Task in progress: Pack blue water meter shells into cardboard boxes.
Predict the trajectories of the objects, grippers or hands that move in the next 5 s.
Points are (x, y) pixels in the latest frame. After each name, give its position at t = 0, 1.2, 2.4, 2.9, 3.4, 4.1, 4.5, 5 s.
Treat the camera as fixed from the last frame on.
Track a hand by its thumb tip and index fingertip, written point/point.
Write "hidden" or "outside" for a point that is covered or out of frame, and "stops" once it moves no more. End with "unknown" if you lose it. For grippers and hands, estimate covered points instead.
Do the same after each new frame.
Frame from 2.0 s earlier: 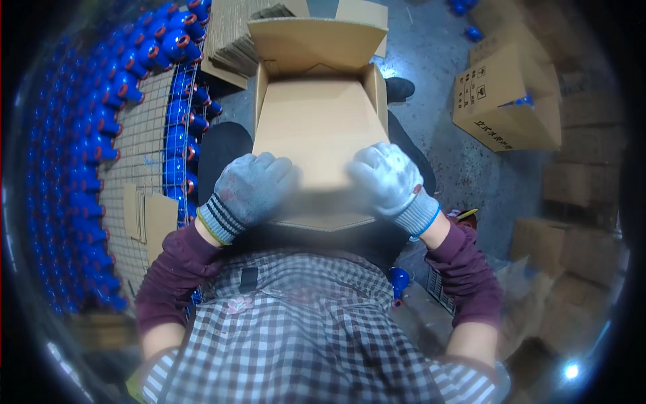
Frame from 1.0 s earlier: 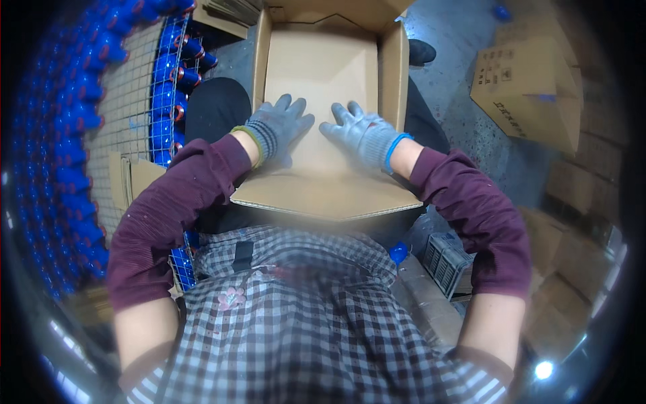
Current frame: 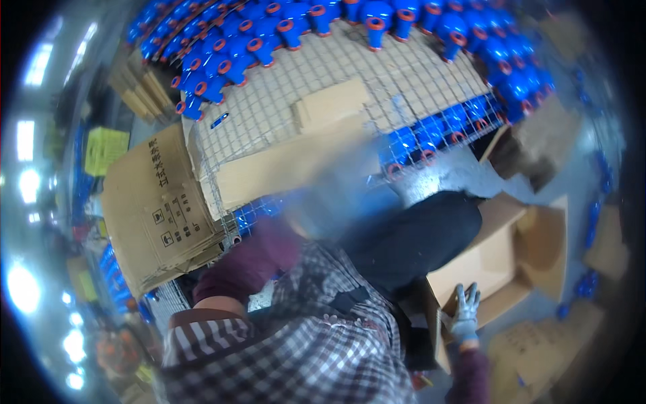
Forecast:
blue water meter shell: (191, 105) (269, 164) hidden (442, 282) stops
blue water meter shell: (210, 89) (210, 89) (210, 89) (210, 89) (212, 89) (481, 270) (486, 259) (469, 244)
stack of small cardboard dividers: (331, 106) (331, 106) (415, 182) (232, 126) (206, 130) (374, 251) (402, 226) (436, 187)
left hand: (382, 193)/(375, 145) (266, 191)/(275, 174) (387, 158)/(398, 147) (218, 98)/(222, 96) (198, 104)/(204, 108) (409, 210)/(423, 201) (392, 253)/(417, 216) (426, 192)/(437, 172)
right hand: (445, 316)/(461, 288) (276, 215)/(281, 181) (460, 249)/(475, 240) (482, 293)/(485, 276) (468, 289)/(489, 266) (444, 298)/(465, 268) (477, 276)/(505, 257) (466, 260)/(494, 242)

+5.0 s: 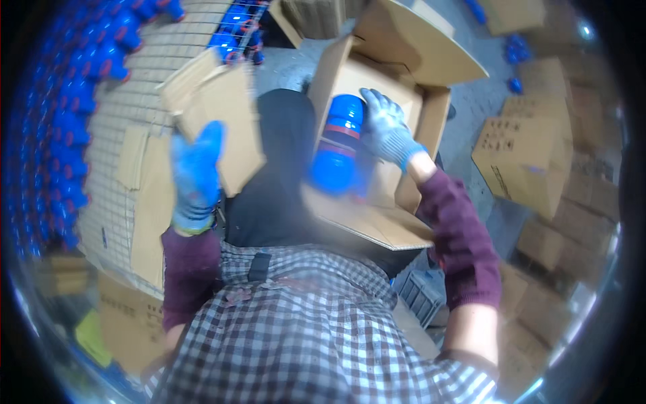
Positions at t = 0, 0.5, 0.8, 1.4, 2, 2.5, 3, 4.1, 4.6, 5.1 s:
blue water meter shell: (346, 117) (373, 123) (372, 119) (358, 121) stops
blue water meter shell: hidden (70, 194) (68, 188) (134, 203) (409, 65) (372, 77) stops
stack of small cardboard dividers: (222, 121) (118, 194) (90, 202) (161, 259) (313, 181) (309, 164) (138, 153) stops
long cardboard divider strip: (151, 207) (151, 207) (151, 207) (151, 207) (151, 207) (151, 207) (151, 207) (145, 210) outside (421, 112)
left hand: (211, 137)/(212, 109) (94, 175)/(106, 159) (73, 196)/(69, 205) (136, 236)/(142, 230) (332, 137)/(315, 91) (312, 119)/(310, 101) (127, 137)/(113, 126) (131, 211)/(120, 193) unknown
right hand: (356, 132)/(366, 92) (429, 87)/(424, 70) (384, 104)/(372, 88) (345, 104)/(340, 80) (430, 87)/(452, 56) (367, 61)/(360, 54) (392, 80)/(402, 67) (356, 131)/(375, 100) (413, 70)/(416, 40) (439, 123)/(445, 104)

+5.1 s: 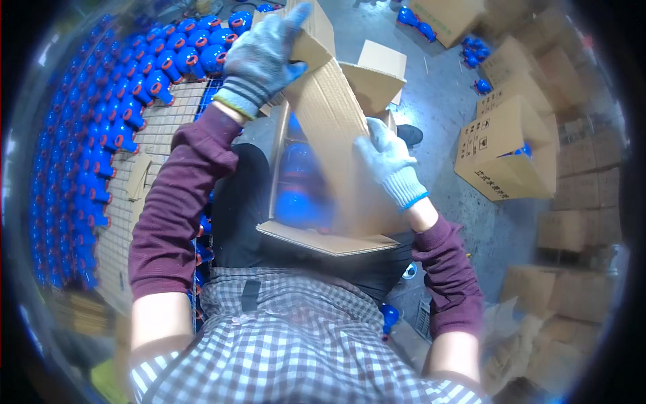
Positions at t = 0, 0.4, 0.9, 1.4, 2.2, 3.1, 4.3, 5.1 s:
blue water meter shell: hidden hidden hidden (96, 204) (103, 225) (305, 179) (344, 215) (345, 214)
stack of small cardboard dividers: (145, 212) (145, 212) (145, 212) (145, 212) (145, 212) (164, 230) (145, 214) (145, 214)
long cardboard divider strip: (338, 136) (363, 172) (337, 181) (350, 179) (334, 174) (313, 159) stops
left hand: (297, 64)/(308, 9) (355, 89)/(381, 79) (353, 133)/(364, 124) (354, 156)/(351, 144) (100, 225)/(94, 229) (159, 203)/(153, 197) (327, 140)/(323, 131) (331, 142)/(325, 133)
right hand: (357, 140)/(363, 122) (374, 161)/(381, 154) (351, 166)/(361, 154) (344, 192)/(355, 173) (321, 147)/(327, 129) (323, 162)/(308, 144) (342, 196)/(342, 195) (344, 191)/(345, 191)

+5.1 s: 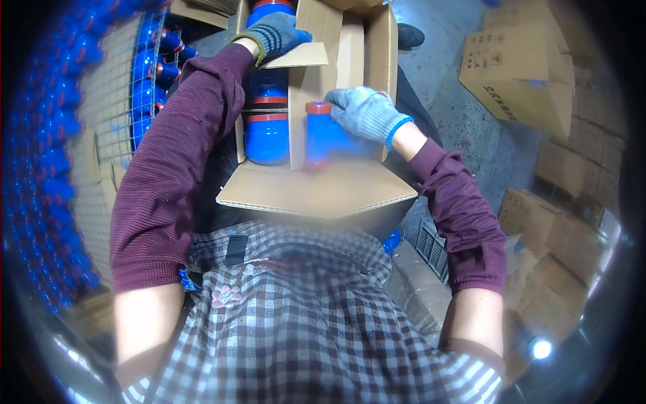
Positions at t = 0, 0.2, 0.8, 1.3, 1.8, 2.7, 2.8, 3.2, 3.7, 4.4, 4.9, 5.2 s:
blue water meter shell: hidden hidden (43, 213) (64, 193) (84, 202) (338, 37) (328, 47) (325, 78) (345, 88) stops
blue water meter shell: hidden hidden hidden hidden hidden hidden hidden hidden (37, 186) (72, 181) (132, 149) (280, 12)
small cardboard divider: (298, 56) (298, 57) (314, 83) (359, 92) (337, 114) stops
small cardboard divider: hidden hidden hidden hidden hidden (124, 196) (126, 197) (117, 193) (338, 4) (350, 51) (341, 56) (341, 56)
left hand: (308, 44)/(299, 34) (311, 41)/(298, 36) (328, 54)/(309, 32) (65, 184)/(54, 193) (62, 226)/(67, 221) (126, 200)/(114, 199) (127, 200)/(114, 199) (96, 202)/(105, 185) (104, 110)/(89, 93) (59, 195)/(68, 193) (138, 169)/(149, 154) (221, 26)/(255, 15)
right hand: (333, 107)/(334, 105) (328, 121)/(333, 118) (353, 118)/(344, 96) (371, 105)/(354, 85) (219, 49)/(222, 18) (342, 52)/(360, 29) (347, 67)/(356, 40) (336, 93)/(338, 67) (361, 5)/outside (364, 52)/(357, 15) (150, 194)/(105, 166) (372, 4)/outside

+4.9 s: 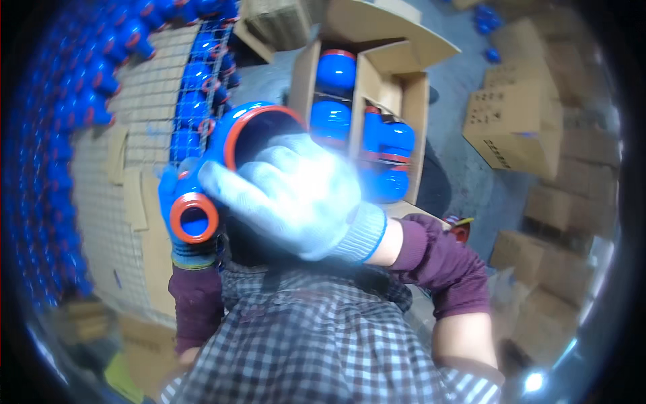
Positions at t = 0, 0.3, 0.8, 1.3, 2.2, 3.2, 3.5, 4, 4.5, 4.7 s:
open cardboard box: (361, 121) (361, 121) (355, 136) (360, 131) (361, 139) (353, 135) (357, 147) (448, 172) (391, 151) (391, 151)
blue water meter shell: (240, 157) (426, 95) (391, 89) (404, 92) (404, 92) (404, 92) (404, 92) (404, 92) (432, 139) (416, 129)
left hand: (205, 180)/(213, 168) (344, 74)/(356, 70) (328, 94)/(308, 63) (330, 80)/(310, 55) (304, 87)/(285, 66) (300, 78)/(289, 58) (268, 92)/(267, 104) (256, 60)/(258, 66) (330, 91)/(334, 85) (356, 80)/(359, 76)
right hand: (261, 207)/(221, 162) (443, 88)/(439, 72) (382, 76)/(382, 77) (430, 150)/(434, 141) (426, 52)/(424, 46) (430, 50)/(428, 47) (459, 102)/(463, 93) (503, 142)/(508, 138) (444, 152)/(444, 143) (429, 129)/(432, 127)

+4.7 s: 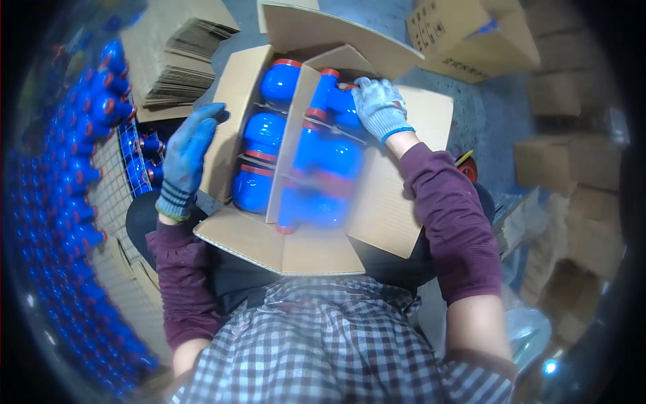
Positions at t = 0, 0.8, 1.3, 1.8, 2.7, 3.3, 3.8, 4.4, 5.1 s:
blue water meter shell: (338, 101) (279, 124) (258, 134) (193, 154) (132, 305) (128, 299) stops
blue water meter shell: hidden hidden hidden hidden (87, 235) (88, 238) (126, 232) (252, 172) (347, 107)
left hand: (209, 123)/(220, 110) (271, 159)/(282, 132) (258, 136)/(273, 118) (175, 136)/(198, 105) (138, 289)/(125, 290) (81, 248)/(81, 249) (109, 265)/(116, 249) (188, 160)/(227, 169) (204, 106)/(226, 107)
right hand: (356, 91)/(361, 86) (312, 93)/(313, 81) (296, 106)/(294, 92) (226, 136)/(220, 112) (296, 106)/(299, 92) (381, 142)/(379, 124) (271, 148)/(260, 125) (285, 154)/(272, 133) (375, 91)/(367, 85)

